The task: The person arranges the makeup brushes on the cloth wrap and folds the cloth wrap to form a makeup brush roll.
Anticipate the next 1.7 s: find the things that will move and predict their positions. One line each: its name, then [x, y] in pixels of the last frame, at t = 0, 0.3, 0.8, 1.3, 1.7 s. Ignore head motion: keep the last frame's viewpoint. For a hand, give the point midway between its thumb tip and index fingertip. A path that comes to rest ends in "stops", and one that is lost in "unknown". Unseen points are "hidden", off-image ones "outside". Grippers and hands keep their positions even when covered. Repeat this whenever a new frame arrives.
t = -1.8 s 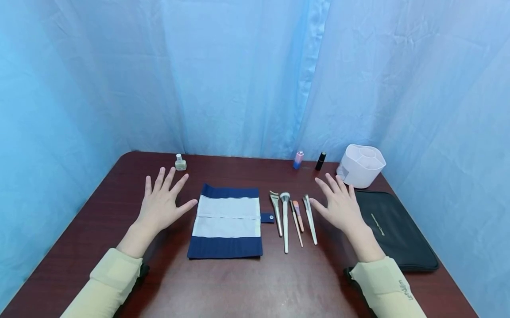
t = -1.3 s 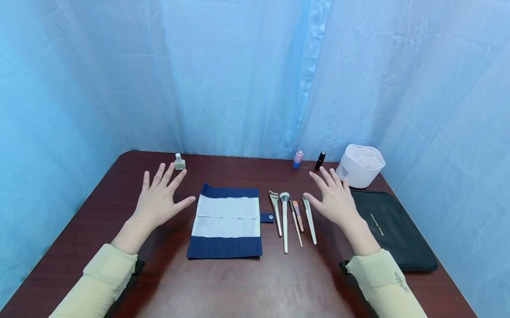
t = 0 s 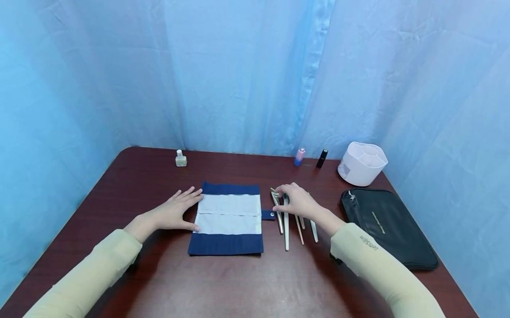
gold curved-head makeup brush: [278, 212] [278, 212] [279, 211] [278, 200] [273, 187]
large white round-head makeup brush: [286, 221] [286, 221] [295, 224] stops
right hand: [278, 200] [276, 201] [275, 200] [275, 189] [273, 179]

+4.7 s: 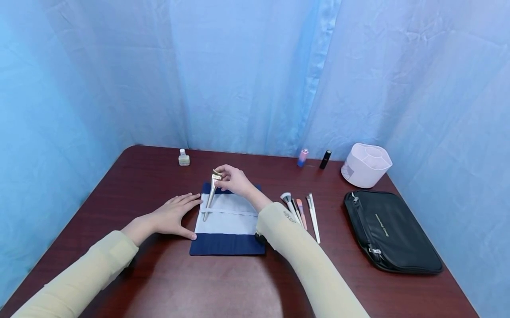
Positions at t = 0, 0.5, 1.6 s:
gold curved-head makeup brush: [211, 195] [209, 209] [207, 224]
right hand: [219, 177] [216, 191] [221, 195]

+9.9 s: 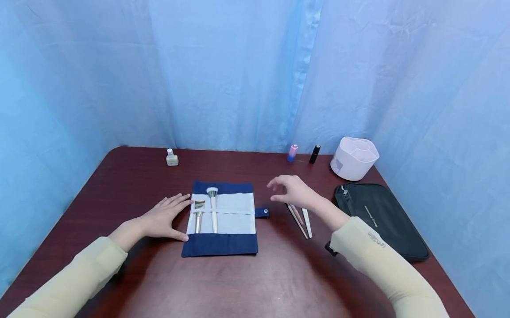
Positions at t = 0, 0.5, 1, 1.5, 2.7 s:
thin beige makeup brush: [296, 219] [295, 218] [294, 216] [289, 208] [250, 172]

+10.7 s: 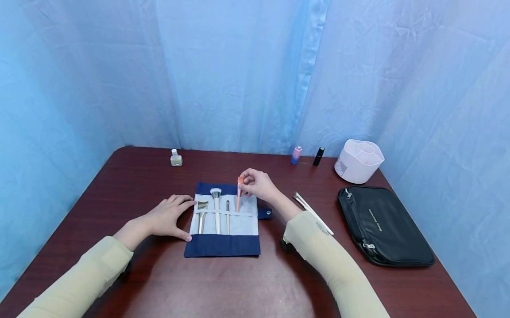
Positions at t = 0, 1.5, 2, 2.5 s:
small pink makeup brush: [239, 194] [237, 219] stops
right hand: [243, 183] [241, 207] [241, 205] [255, 190]

